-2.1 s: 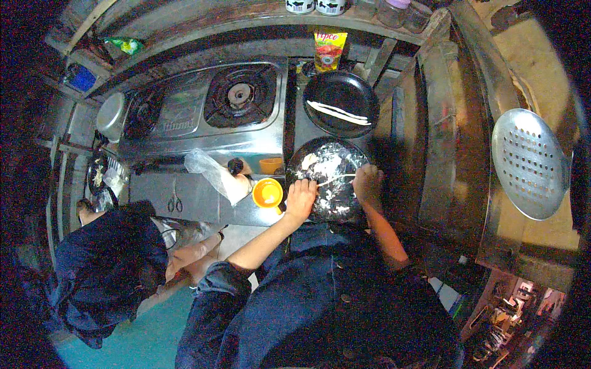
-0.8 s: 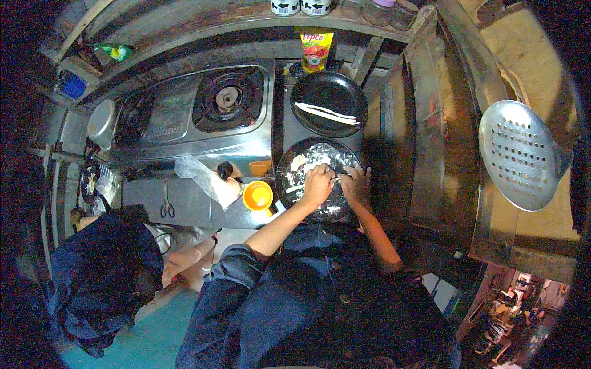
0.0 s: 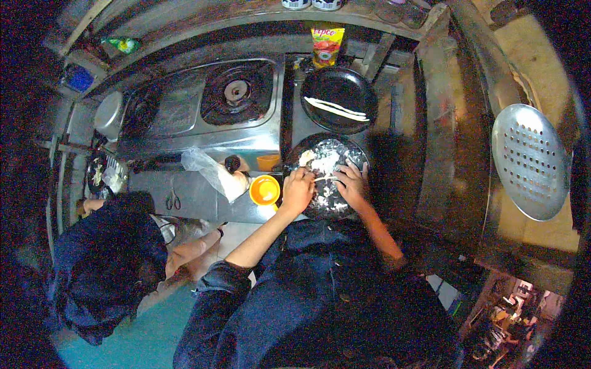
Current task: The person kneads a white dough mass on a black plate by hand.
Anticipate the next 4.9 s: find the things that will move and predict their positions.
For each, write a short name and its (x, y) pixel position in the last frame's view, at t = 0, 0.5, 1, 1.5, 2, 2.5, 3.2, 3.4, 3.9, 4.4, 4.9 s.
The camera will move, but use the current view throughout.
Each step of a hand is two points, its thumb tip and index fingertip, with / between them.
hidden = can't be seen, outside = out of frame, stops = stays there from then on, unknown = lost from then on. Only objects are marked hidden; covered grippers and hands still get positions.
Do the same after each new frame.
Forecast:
thin white dough strip: (325, 178) (328, 179) (327, 187) (331, 187) (336, 187) (335, 187) (327, 180) stops
left hand: (313, 184)/(313, 176) (319, 194)/(315, 170) (322, 217)/(318, 195) (320, 206)/(317, 184) (329, 205)/(323, 182) (323, 207)/(317, 185) (317, 190)/(306, 168) (308, 188)/(303, 176) (303, 182)/(301, 173) (307, 181)/(308, 174) (308, 181)/(308, 174)
right hand: (337, 183)/(336, 176) (323, 188)/(323, 166) (328, 208)/(329, 186) (325, 202)/(323, 181) (341, 192)/(346, 170) (343, 195)/(348, 172) (338, 183)/(343, 160) (357, 179)/(355, 165) (357, 176)/(357, 168) (316, 184)/(315, 176) (315, 179)/(317, 174)

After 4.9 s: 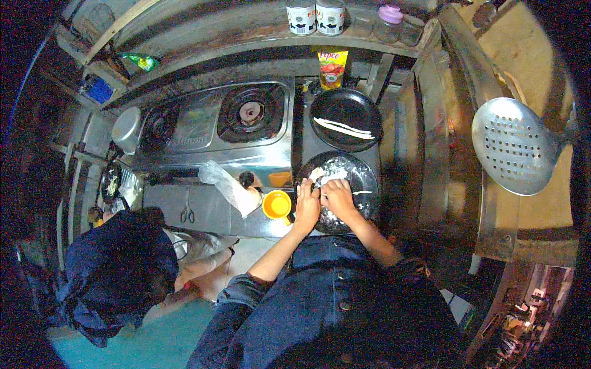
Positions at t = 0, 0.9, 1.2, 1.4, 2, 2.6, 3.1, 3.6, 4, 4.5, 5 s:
thin white dough strip: (336, 193) (340, 191) (339, 193) (337, 188) (330, 165) (342, 130) stops
short white dough roll: hidden hidden hidden hidden (313, 194) (313, 194) (313, 194) (313, 194) (313, 194) (320, 195) (340, 196)
left hand: (317, 197)/(317, 191) (325, 193)/(325, 187) (327, 191)/(329, 188) (324, 184)/(328, 179) (317, 160)/(315, 150) (323, 124)/(321, 122) (320, 126)/(320, 125) (317, 126)/(317, 125) (318, 129)/(317, 124) (314, 195)/(313, 187) (331, 199)/(332, 193)
right hand: (323, 196)/(325, 190) (328, 193)/(330, 182) (334, 196)/(336, 184) (340, 194)/(343, 190) (349, 173)/(345, 169) (360, 139)/(360, 137) (363, 143)/(361, 139) (364, 143)/(364, 141) (376, 145)/(378, 140) (323, 198)/(322, 187) (347, 197)/(349, 194)

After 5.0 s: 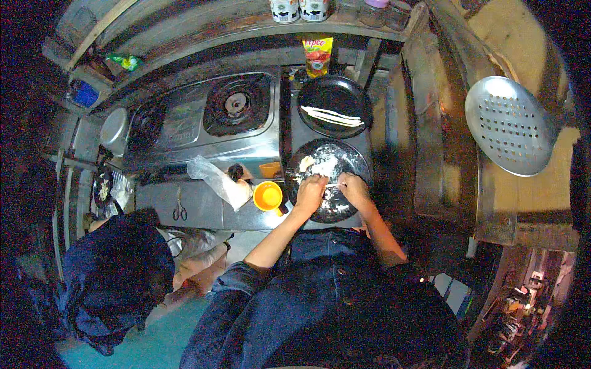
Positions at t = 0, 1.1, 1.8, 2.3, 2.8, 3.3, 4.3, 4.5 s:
short white dough roll: (332, 184) (316, 165) (333, 183) (335, 182) (333, 181) (331, 184) (329, 191) (330, 192)
left hand: (323, 187)/(323, 181) (307, 165)/(308, 164) (310, 169)/(309, 156) (339, 204)/(335, 182) (333, 193)/(332, 171) (330, 198)/(328, 175) (326, 209)/(327, 186) (328, 216)/(327, 193)
right hand: (339, 185)/(341, 181) (318, 163)/(317, 159) (343, 181)/(343, 180) (343, 189)/(339, 178) (335, 188)/(339, 166) (332, 196)/(335, 175) (331, 207)/(334, 184) (332, 214)/(335, 192)

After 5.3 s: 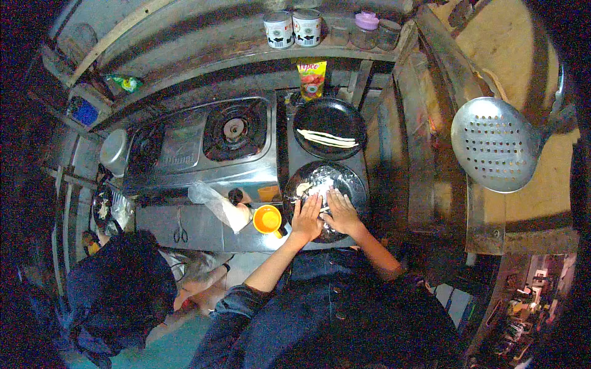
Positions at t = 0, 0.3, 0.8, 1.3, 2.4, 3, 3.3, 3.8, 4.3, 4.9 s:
left hand: (320, 220)/(319, 197) (320, 225)/(315, 204) (328, 229)/(327, 206) (325, 219)/(325, 196) (324, 206)/(323, 183) (324, 206)/(322, 184) (323, 231)/(324, 210) (321, 233)/(323, 212) (320, 222)/(321, 199) (321, 222)/(316, 198)
right hand: (322, 214)/(329, 191) (337, 216)/(344, 192) (331, 227)/(335, 204) (327, 213)/(332, 191) (323, 203)/(329, 181) (318, 202)/(328, 180) (324, 231)/(332, 205) (324, 234)/(332, 208) (321, 220)/(332, 196) (323, 219)/(331, 193)

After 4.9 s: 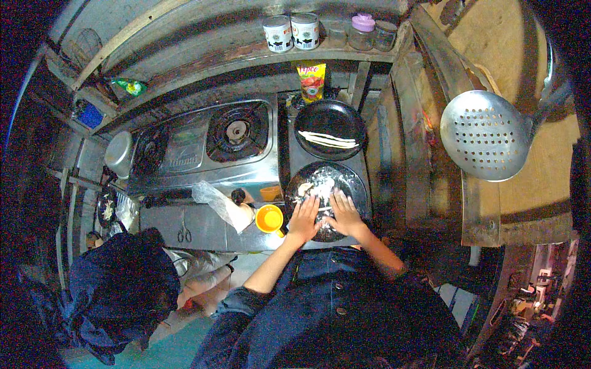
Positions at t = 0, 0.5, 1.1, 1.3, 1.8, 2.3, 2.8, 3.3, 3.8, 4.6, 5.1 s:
right hand: (325, 218)/(333, 193) (322, 207)/(328, 184) (323, 205)/(327, 184) (328, 223)/(332, 201) (328, 208)/(333, 185) (343, 205)/(341, 198) (345, 204)/(343, 201) (337, 212)/(334, 195) (334, 217)/(333, 199) (330, 209)/(335, 186) (332, 221)/(338, 198)

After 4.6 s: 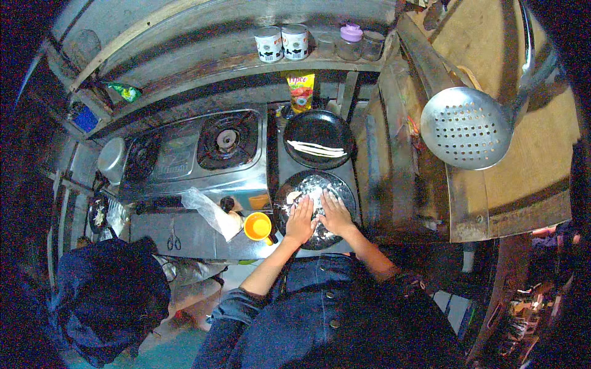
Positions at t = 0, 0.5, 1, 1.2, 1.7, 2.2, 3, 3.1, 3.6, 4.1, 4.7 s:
left hand: (317, 220)/(311, 201) (317, 231)/(310, 212) (314, 240)/(310, 219) (316, 224)/(309, 204) (315, 239)/(310, 220) (314, 237)/(308, 217) (312, 232)/(305, 210) (312, 227)/(304, 205) (310, 233)/(304, 211) (308, 239)/(302, 217) (299, 231)/(298, 216)
right hand: (318, 218)/(323, 195) (320, 230)/(327, 207) (323, 238)/(329, 214) (319, 224)/(325, 201) (322, 237)/(327, 214) (320, 237)/(326, 213) (319, 230)/(326, 207) (316, 221)/(324, 198) (320, 226)/(327, 202) (323, 236)/(329, 211) (332, 229)/(331, 215)

